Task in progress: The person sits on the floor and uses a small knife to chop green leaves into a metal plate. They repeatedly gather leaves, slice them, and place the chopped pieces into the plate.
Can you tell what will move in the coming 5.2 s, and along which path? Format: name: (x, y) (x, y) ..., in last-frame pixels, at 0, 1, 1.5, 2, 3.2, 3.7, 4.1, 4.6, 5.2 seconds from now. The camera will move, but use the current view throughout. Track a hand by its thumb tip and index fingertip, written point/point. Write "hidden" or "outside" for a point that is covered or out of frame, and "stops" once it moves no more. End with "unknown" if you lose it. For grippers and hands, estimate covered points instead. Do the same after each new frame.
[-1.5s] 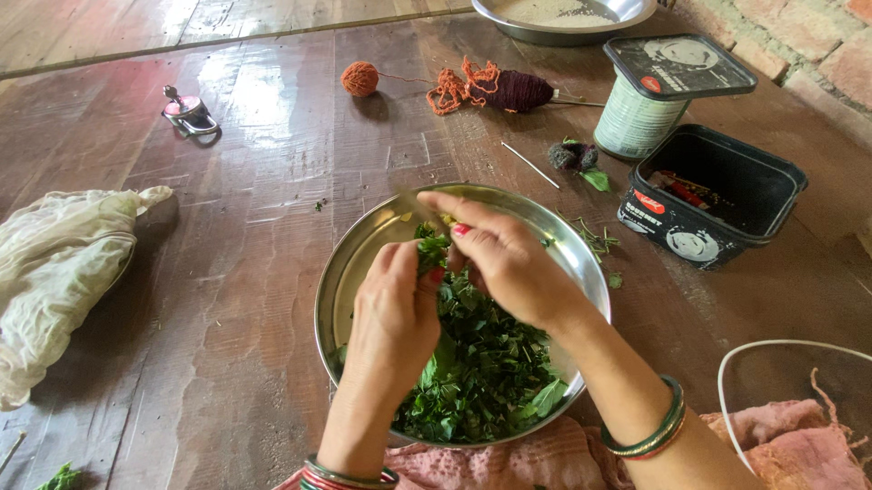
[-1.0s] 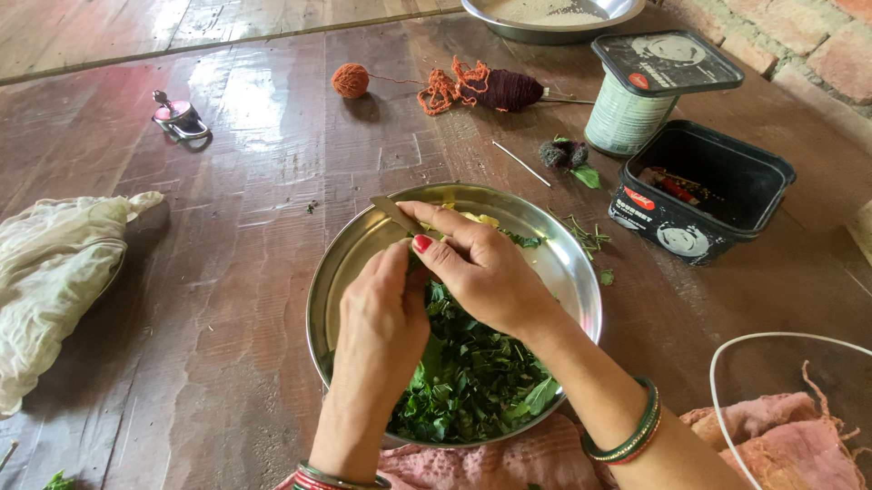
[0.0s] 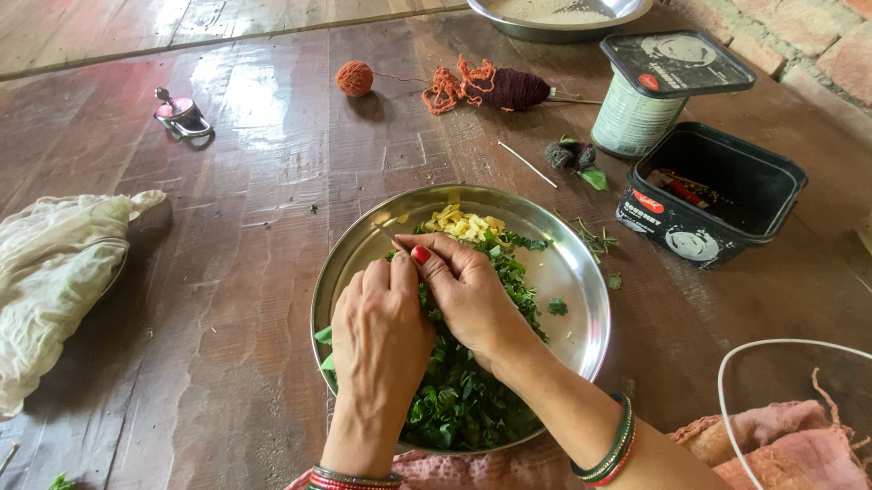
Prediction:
small knife: (392, 238) (414, 226) (402, 228) (402, 226) (397, 241) (395, 237) (400, 245) (407, 234) (417, 219)
bunch of green leaves: (424, 294) (399, 283) (425, 313) (425, 300) (424, 296) (426, 298) (422, 299) (425, 299) (394, 314)
left hand: (408, 299)/(402, 270) (397, 268)/(402, 242) (428, 283)/(432, 246) (413, 283)/(416, 244) (408, 291)/(402, 262) (412, 302)/(409, 280) (395, 286)/(393, 254) (403, 292)/(405, 260) (388, 271)/(389, 239)
right hand: (413, 256)/(394, 244) (428, 257)/(415, 205) (412, 261)/(405, 210) (413, 254)/(405, 209) (411, 258)/(395, 237) (420, 259)/(398, 233) (416, 260)/(393, 244) (420, 254)/(396, 246) (434, 246)/(421, 206)

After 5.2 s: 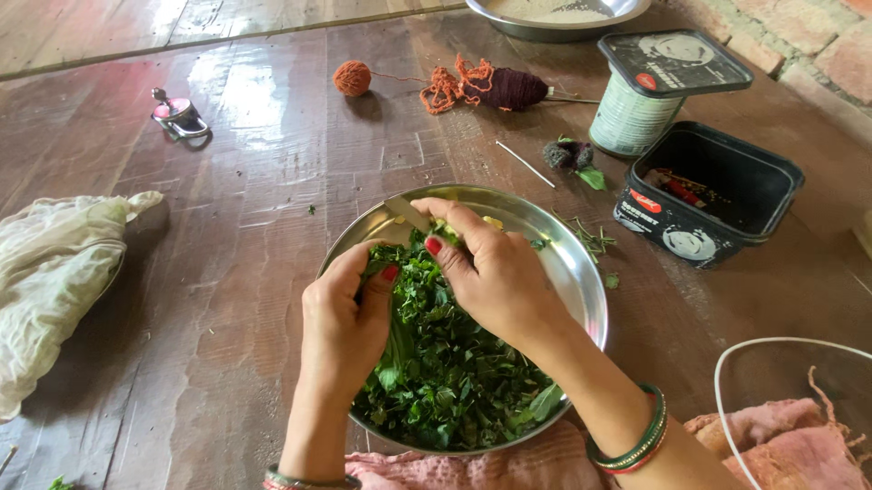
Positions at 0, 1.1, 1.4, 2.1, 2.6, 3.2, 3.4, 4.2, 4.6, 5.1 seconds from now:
small knife: (416, 218) (414, 222) (407, 227) (393, 228) (396, 224) (398, 237) (395, 240) (394, 237) (389, 227) (387, 247)
bunch of green leaves: (392, 313) (402, 320) (408, 321) (426, 327) (423, 315) (424, 294) (412, 293) (410, 292) (410, 319) (404, 353)
left hand: (387, 270)/(388, 238) (398, 268)/(409, 240) (405, 268)/(415, 242) (422, 273)/(425, 237) (420, 269)/(416, 255) (408, 280)/(406, 269) (392, 285)/(390, 247) (384, 278)/(391, 244) (397, 279)/(401, 267) (414, 288)/(421, 274)
right hand: (433, 245)/(419, 205) (444, 256)/(407, 194) (441, 243)/(401, 196) (417, 256)/(398, 212) (426, 252)/(403, 207) (418, 258)/(401, 232) (411, 270)/(393, 239) (421, 258)/(391, 243) (416, 262)/(386, 219) (425, 270)/(391, 231)

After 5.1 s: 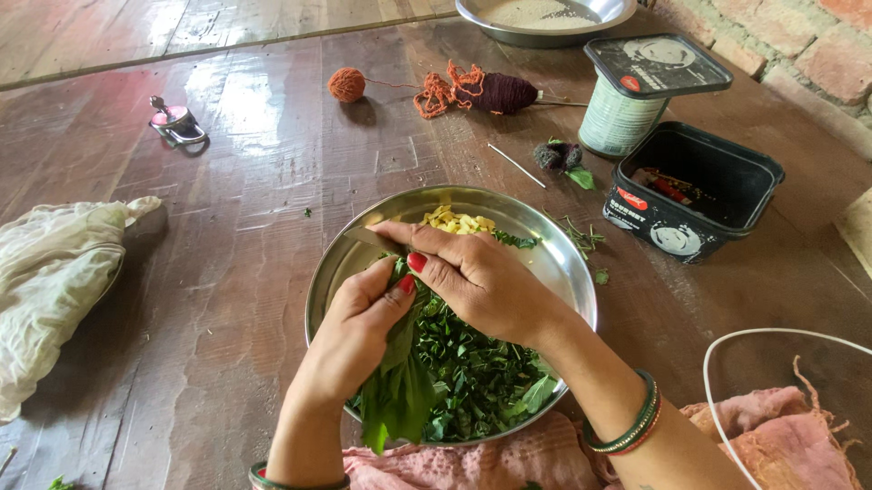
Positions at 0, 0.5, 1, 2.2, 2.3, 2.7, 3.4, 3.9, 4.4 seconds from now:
small knife: (381, 242) (394, 213) (424, 216) (430, 211) (432, 207) (417, 229) (428, 221) (451, 200) (448, 202)
bunch of green leaves: (399, 347) (371, 318) (391, 325) (407, 330) (413, 330) (414, 336) (430, 327) (417, 263) (419, 268)
left hand: (408, 283)/(416, 270) (347, 258)/(351, 266) (380, 270)/(385, 257) (399, 266)/(415, 254) (402, 265)/(417, 254) (421, 287)/(426, 255) (413, 274)/(401, 262) (415, 265)/(396, 226) (426, 274)/(402, 240)
right hand: (417, 263)/(385, 227) (422, 244)/(400, 215) (449, 236)/(446, 206) (407, 260)/(413, 246) (410, 256)/(413, 237) (414, 267)/(390, 253) (404, 263)/(394, 232) (416, 242)/(411, 244) (409, 246)/(410, 254)

